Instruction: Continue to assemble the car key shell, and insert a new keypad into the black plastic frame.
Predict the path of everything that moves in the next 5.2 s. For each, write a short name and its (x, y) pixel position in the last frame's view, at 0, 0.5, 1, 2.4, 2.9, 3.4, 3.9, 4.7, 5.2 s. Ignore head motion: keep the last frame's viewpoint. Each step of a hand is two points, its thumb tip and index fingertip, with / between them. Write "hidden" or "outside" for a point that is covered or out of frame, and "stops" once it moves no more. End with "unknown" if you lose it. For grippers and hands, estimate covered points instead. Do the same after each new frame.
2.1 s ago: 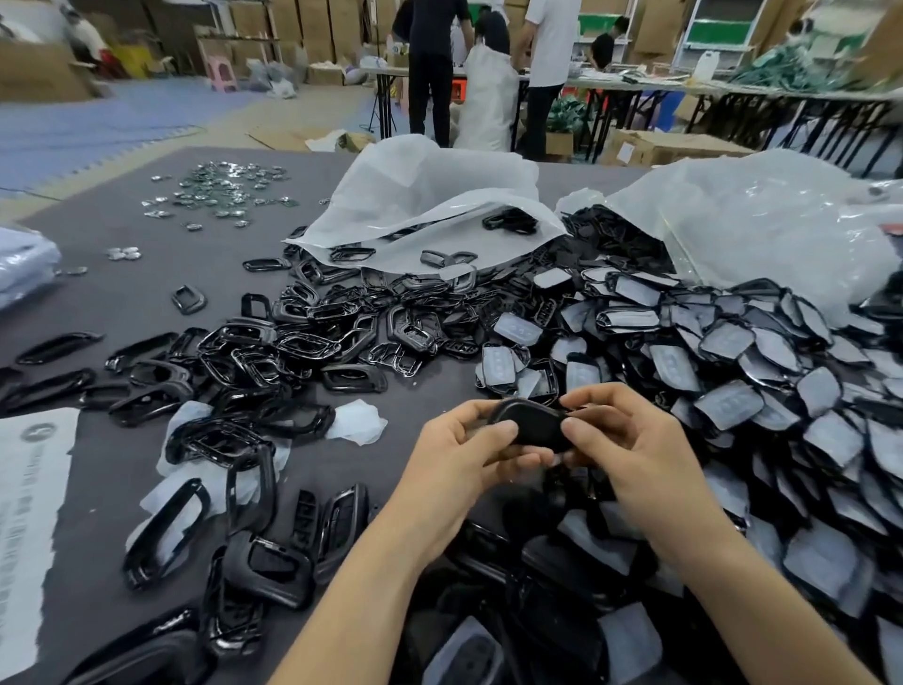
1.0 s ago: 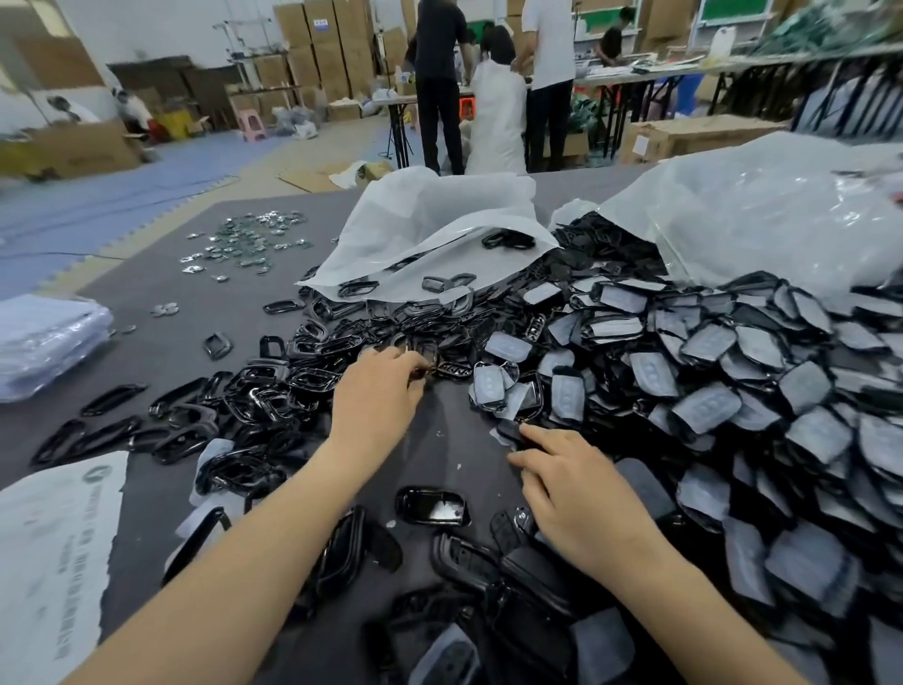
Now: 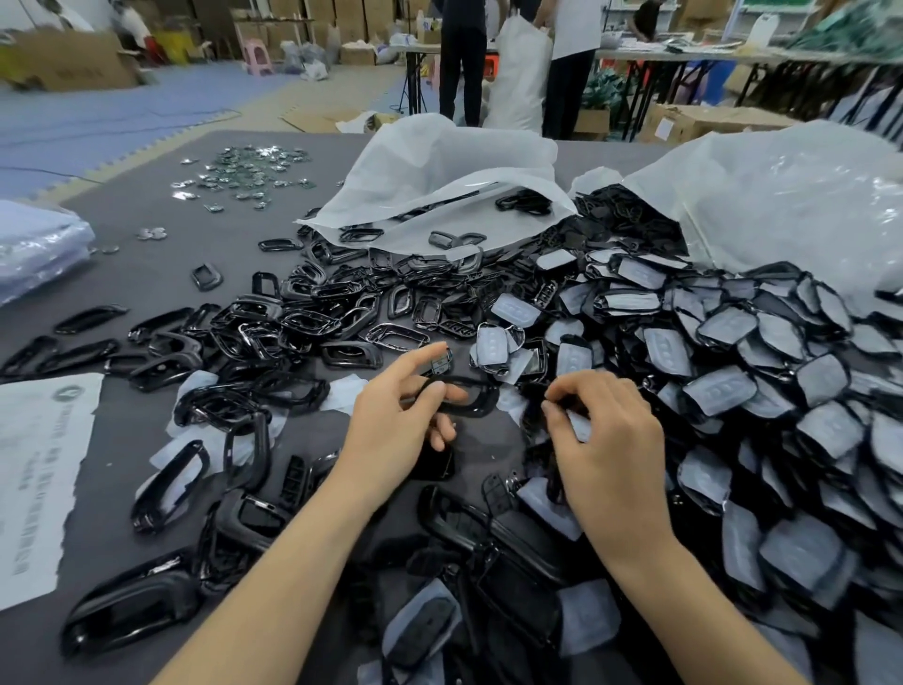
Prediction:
black plastic key frame: (459, 395) (489, 406) (438, 405) (463, 402) (446, 389) (497, 407) (515, 423) (511, 430) (542, 416)
black keypad: (562, 405) (550, 401) (524, 398) (520, 395) (508, 406) (508, 422) (517, 424) (512, 431) (542, 416)
left hand: (437, 385)/(451, 345) (483, 409)/(489, 370) (448, 366)/(471, 361) (464, 391)/(489, 359) (452, 367)/(477, 338) (501, 422)/(532, 382) (514, 443)/(533, 383) (519, 431)/(551, 404) (339, 404)/(362, 369)
right hand: (548, 411)/(548, 398) (542, 406)/(543, 391) (526, 406)/(537, 394) (548, 396)/(540, 414) (535, 405)/(527, 427) (524, 402)/(530, 399) (534, 406)/(539, 412) (524, 409)/(526, 429) (555, 394)/(558, 410)

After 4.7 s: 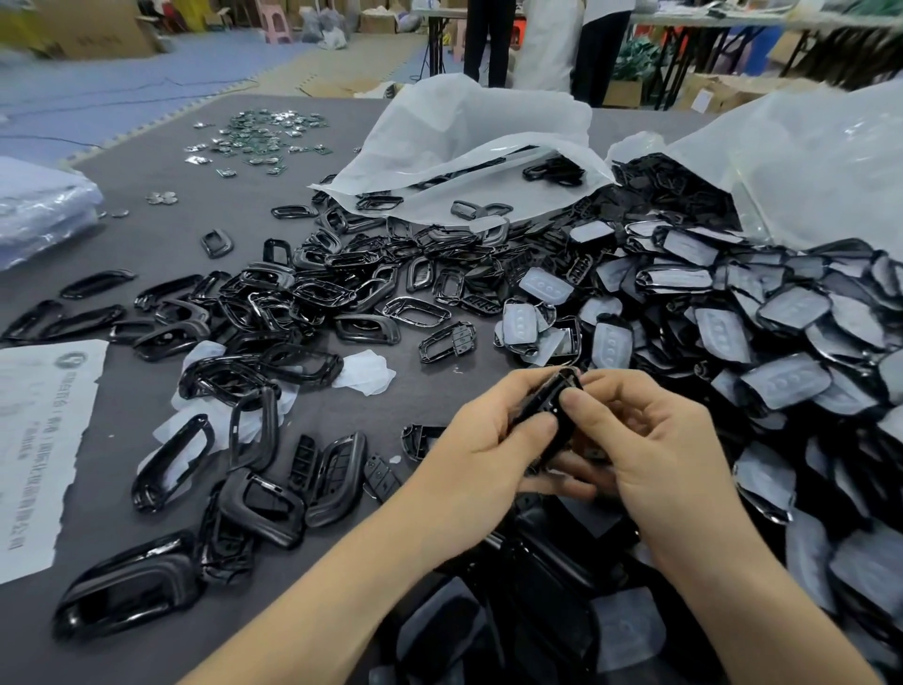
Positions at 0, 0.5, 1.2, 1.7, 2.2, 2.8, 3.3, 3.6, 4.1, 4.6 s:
black plastic key frame: (545, 417) (578, 402) (570, 411) (556, 436) (542, 435) (552, 432) (543, 407) (536, 408) (545, 406) (551, 412)
black keypad: (546, 418) (578, 402) (570, 411) (556, 436) (542, 435) (543, 418) (543, 407) (536, 408) (545, 406) (551, 412)
translucent protective film: (364, 371) (377, 373) (380, 371) (518, 399) (541, 399) (543, 389) (612, 367) (615, 374) (587, 375) hidden
left hand: (553, 418)/(594, 390) (353, 381)/(379, 344) (382, 365)/(363, 363) (510, 399)/(521, 391) (541, 386)/(523, 397) (552, 434)/(556, 365) (535, 415)/(541, 349) (534, 412)/(542, 351) (540, 410)/(554, 364) (562, 416)/(569, 366)
right hand: (560, 394)/(564, 417) (595, 379)/(598, 396) (584, 386)/(584, 398) (562, 405)/(559, 403) (572, 375)/(549, 400) (559, 392)/(563, 401) (618, 367)/(626, 381) (619, 372)/(630, 355) (559, 394)/(563, 388) (585, 401)/(557, 401)

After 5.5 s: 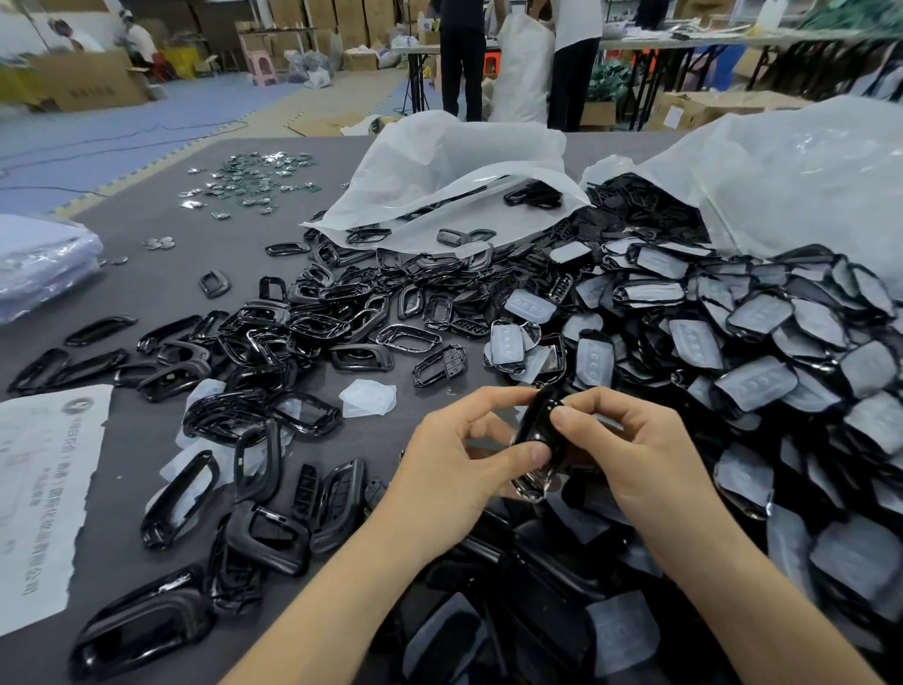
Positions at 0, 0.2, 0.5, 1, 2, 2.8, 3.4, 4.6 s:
black plastic key frame: (538, 443) (538, 451) (540, 455) (546, 447) (522, 445) (514, 434) (517, 438) (541, 439)
black keypad: (538, 441) (538, 448) (541, 455) (546, 447) (522, 445) (514, 431) hidden hidden
translucent protective film: hidden hidden hidden hidden (589, 406) (570, 426) (541, 413) (546, 438)
left hand: (547, 452)/(555, 400) (542, 437)/(552, 420) (540, 441)/(545, 429) (545, 456)/(546, 424) (523, 445)/(549, 412) (514, 441)/(528, 396) (514, 442)/(533, 392) (539, 447)/(549, 395)
right hand: (547, 411)/(549, 430) (544, 413)/(552, 432) (540, 423)/(544, 433) (546, 415)/(560, 428) (569, 396)/(561, 393) (595, 413)/(575, 406) (553, 410)/(552, 405) (546, 410)/(553, 408)

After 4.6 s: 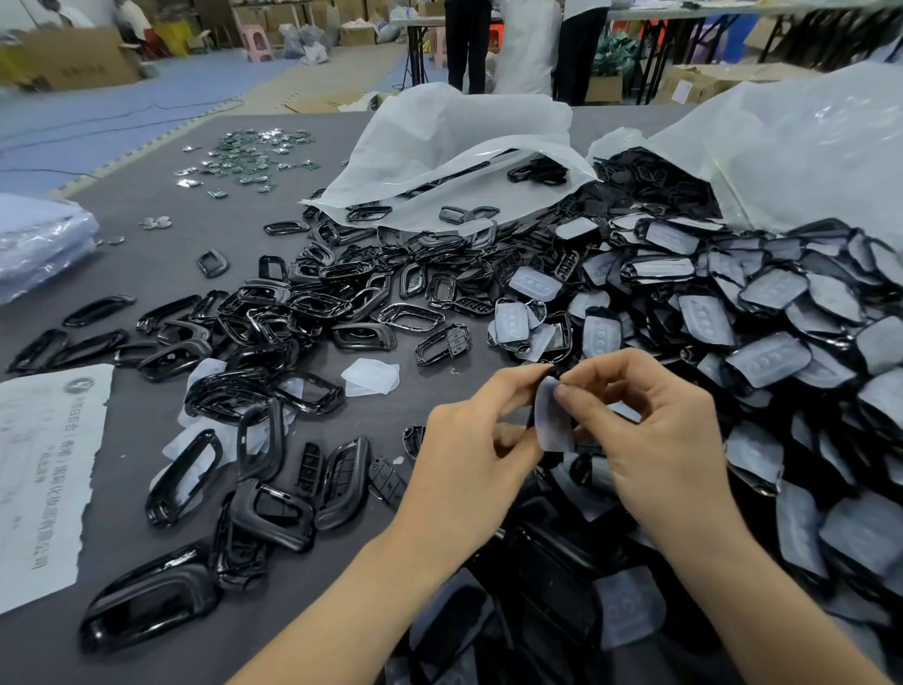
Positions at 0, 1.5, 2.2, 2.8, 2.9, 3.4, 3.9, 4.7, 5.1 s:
black plastic key frame: (547, 417) (560, 423) (566, 424) (538, 418) (529, 414) (524, 417) (536, 416) (542, 395) (538, 404)
translucent protective film: (553, 415) (561, 425) (566, 428) (540, 418) (534, 415) (532, 420) (539, 417) (545, 397) hidden
left hand: (546, 424)/(556, 372) (539, 424)/(571, 384) (552, 420)/(580, 367) (519, 400)/(536, 371) (514, 391)/(527, 392) (524, 392)/(531, 404) (521, 391)/(547, 392) (521, 400)/(553, 393) (519, 391)/(542, 396)
right hand: (553, 387)/(561, 384) (554, 393)/(559, 396) (563, 379)/(551, 387) (552, 391)/(561, 395) (549, 393)/(564, 400) (543, 395)/(547, 414) (549, 393)/(556, 410) (551, 399)/(557, 381) (564, 405)/(553, 398)

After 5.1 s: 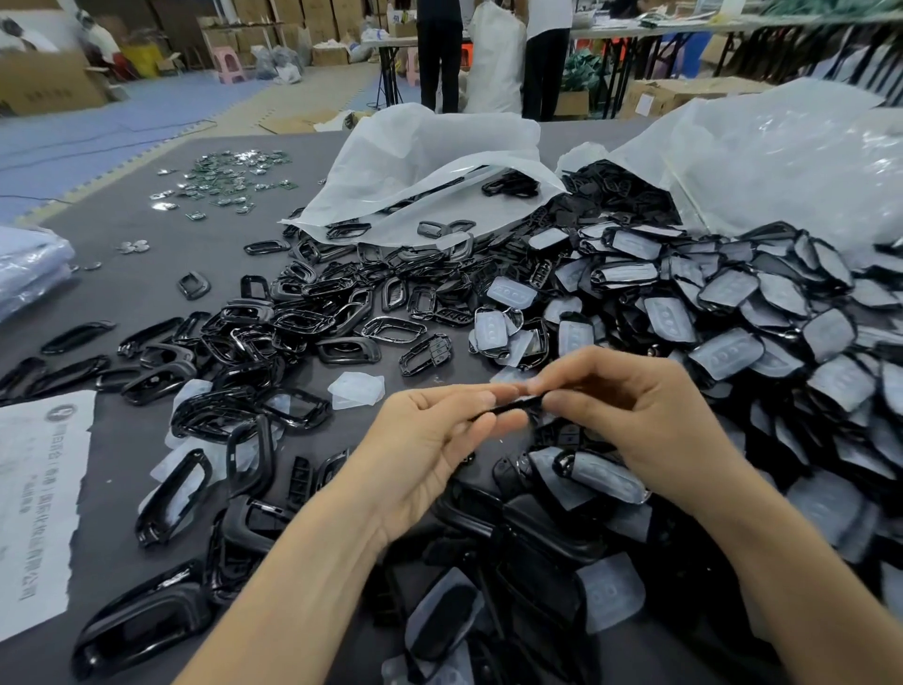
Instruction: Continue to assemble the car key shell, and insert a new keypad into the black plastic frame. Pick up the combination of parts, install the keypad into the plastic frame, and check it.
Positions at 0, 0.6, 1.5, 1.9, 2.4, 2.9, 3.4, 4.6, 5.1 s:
black plastic key frame: (516, 405) (540, 391) (732, 216) hidden hidden hidden hidden hidden hidden
translucent protective film: (356, 390) (356, 390) (356, 390) (372, 384) (371, 373) (386, 388) (425, 371) (593, 305) (598, 303)
black plastic key frame: (425, 354) (425, 354) (425, 354) (425, 354) (422, 358) (439, 335) (507, 376) (573, 390) (521, 358)
black keypad: (439, 349) (439, 349) (439, 349) (439, 349) hidden hidden hidden hidden (525, 349)
left hand: (499, 395)/(520, 397) (497, 387)/(530, 380) (344, 389)/(333, 331) (362, 394)/(384, 350) (381, 364)/(382, 381) (392, 383)/(395, 384) (440, 388)/(444, 380) (580, 444)/(603, 395) (522, 399)/(542, 367)
right hand: (541, 405)/(530, 399) (573, 379)/(561, 383) (765, 229)/(744, 217) (708, 277)/(695, 269) (426, 363)/(411, 356) (440, 319)/(443, 325) (459, 367)/(458, 371) (593, 341)/(578, 356) (614, 323)/(625, 317)

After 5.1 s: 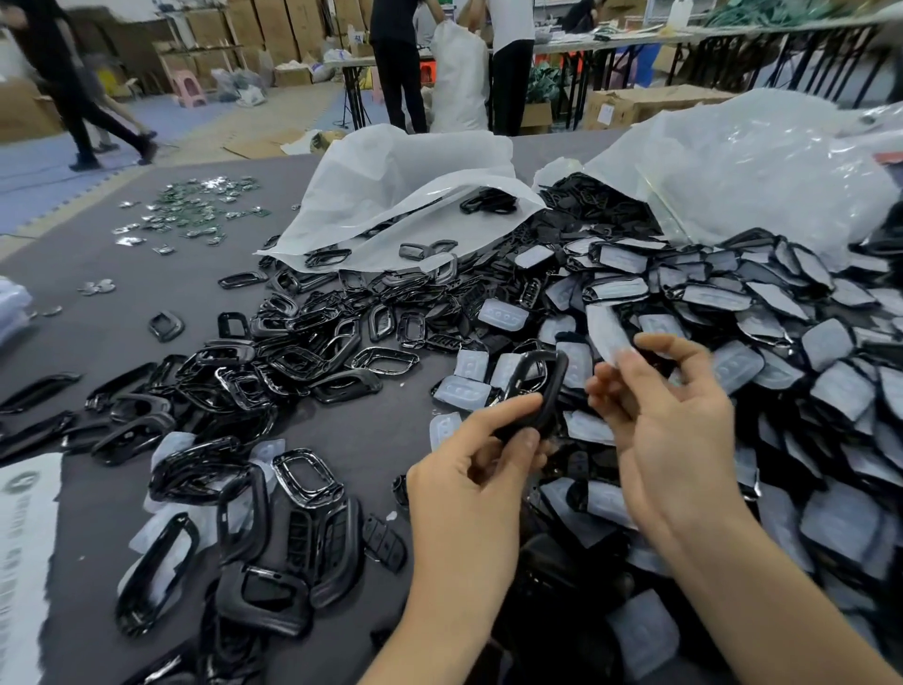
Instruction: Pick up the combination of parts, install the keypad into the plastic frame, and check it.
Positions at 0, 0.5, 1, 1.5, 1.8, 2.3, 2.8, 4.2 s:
black plastic key frame: (531, 395) (503, 384) (480, 405) (475, 438) (510, 450) (500, 450) (449, 422) (473, 429)
black keypad: (531, 381) (527, 378) (540, 399) (537, 407) (534, 384) (520, 400) (529, 393) (496, 426)
left hand: (531, 433)/(552, 403) (506, 417)/(514, 395) (457, 395)/(481, 419) (477, 389)/(498, 415) (513, 416)/(534, 424) (507, 411)/(522, 435) (444, 395)/(459, 399) (461, 408)/(476, 413)
right hand: (617, 347)/(630, 342) (523, 387)/(520, 411) (552, 375)/(555, 386) (548, 375)/(547, 397) (544, 372)/(541, 403) (525, 391)/(519, 403) (536, 396)/(529, 389) (505, 428)/(519, 435)

